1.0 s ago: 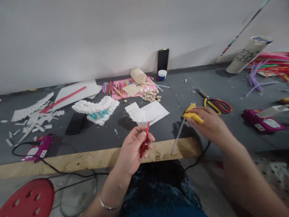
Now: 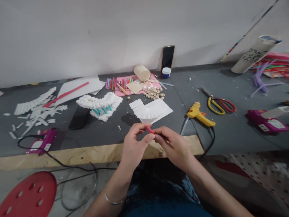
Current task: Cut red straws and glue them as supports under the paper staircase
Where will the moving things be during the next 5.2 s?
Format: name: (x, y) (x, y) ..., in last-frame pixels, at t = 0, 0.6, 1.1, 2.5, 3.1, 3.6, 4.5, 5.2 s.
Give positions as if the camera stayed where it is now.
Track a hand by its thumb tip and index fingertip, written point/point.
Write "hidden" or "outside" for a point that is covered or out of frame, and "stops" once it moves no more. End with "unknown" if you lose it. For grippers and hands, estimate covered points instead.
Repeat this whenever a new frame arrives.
red straw: (154, 134) (157, 151) (155, 146) (153, 134) (157, 123) (152, 124) (158, 118) (155, 117)
left hand: (152, 133)/(150, 126) (155, 142)/(154, 135) (145, 135)/(150, 134) (136, 129)/(137, 136) (140, 126)/(142, 124) (143, 128)/(146, 127) stops
right hand: (155, 135)/(150, 135) (154, 145)/(153, 155) (152, 140)/(149, 148) (159, 141)/(155, 140) (164, 124)/(162, 127) (154, 126)/(152, 127) (159, 118)/(156, 120) (155, 117)/(153, 118)

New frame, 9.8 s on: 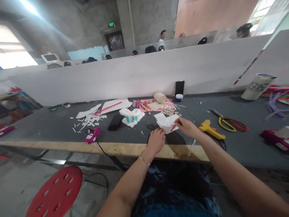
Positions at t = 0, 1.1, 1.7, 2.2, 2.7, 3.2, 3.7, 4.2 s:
red straw: (176, 124) (182, 126) (177, 126) (181, 126) (181, 126) (181, 126) stops
white paper staircase: (166, 121) (166, 121) (166, 121) (166, 121) (171, 123) (174, 119) (174, 119) (175, 117)
left hand: (165, 137)/(167, 133) (171, 138)/(169, 132) (172, 138)/(169, 133) (176, 140)/(171, 133) (182, 142)/(177, 134) (180, 141)/(175, 133) (178, 140)/(175, 131) (171, 132)/(172, 131)
right hand: (177, 124)/(176, 124) (180, 126)/(180, 125) (176, 126)/(177, 127) (179, 127)/(181, 127) unknown

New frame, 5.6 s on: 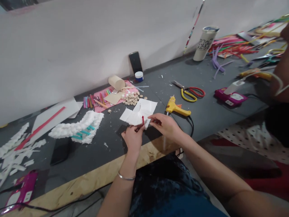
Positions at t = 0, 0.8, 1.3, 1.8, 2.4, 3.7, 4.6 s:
red straw: (143, 123) (141, 121) (142, 122) (141, 122) (140, 123) (140, 123) (143, 139)
red and yellow scissors: (186, 89) (186, 89) (183, 89) (178, 103) (168, 127) (168, 126) (170, 154)
left hand: (142, 125)/(143, 126) (142, 124)/(141, 124) (143, 125)/(142, 125) (143, 125)/(141, 125) (141, 126)/(139, 125) (144, 125)/(140, 125) (143, 142)/(144, 144)
right hand: (152, 123)/(148, 119) (190, 103)/(187, 102) (190, 96)/(190, 95) unknown

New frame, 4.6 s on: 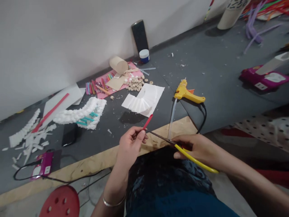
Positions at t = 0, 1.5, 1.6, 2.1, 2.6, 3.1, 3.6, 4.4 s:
red straw: (144, 127) (139, 136) (139, 135) (128, 131) (123, 130) (118, 131) (123, 132) (145, 118)
red and yellow scissors: (173, 143) (160, 150) (160, 149) (147, 144) (135, 138) (135, 131) (158, 110) (189, 80)
left hand: (145, 130)/(145, 132) (137, 139)/(138, 145) (137, 139)/(138, 145) (128, 135)/(130, 140) (122, 132)/(124, 135) (120, 129)/(123, 132) (118, 128)/(122, 129) (147, 118)/(147, 119)
right hand: (173, 155)/(170, 147) (154, 167)/(163, 152) (154, 166)/(163, 152) (141, 160)/(155, 148) (131, 144)/(143, 140) (131, 139)/(143, 138) unknown

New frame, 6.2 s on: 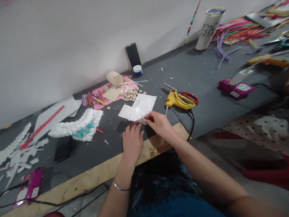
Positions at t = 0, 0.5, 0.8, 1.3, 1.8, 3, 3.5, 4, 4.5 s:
right hand: (148, 121)/(146, 120) (147, 122)/(145, 122) (147, 124)/(146, 125) (145, 123)/(145, 125) (144, 125)/(143, 125) stops

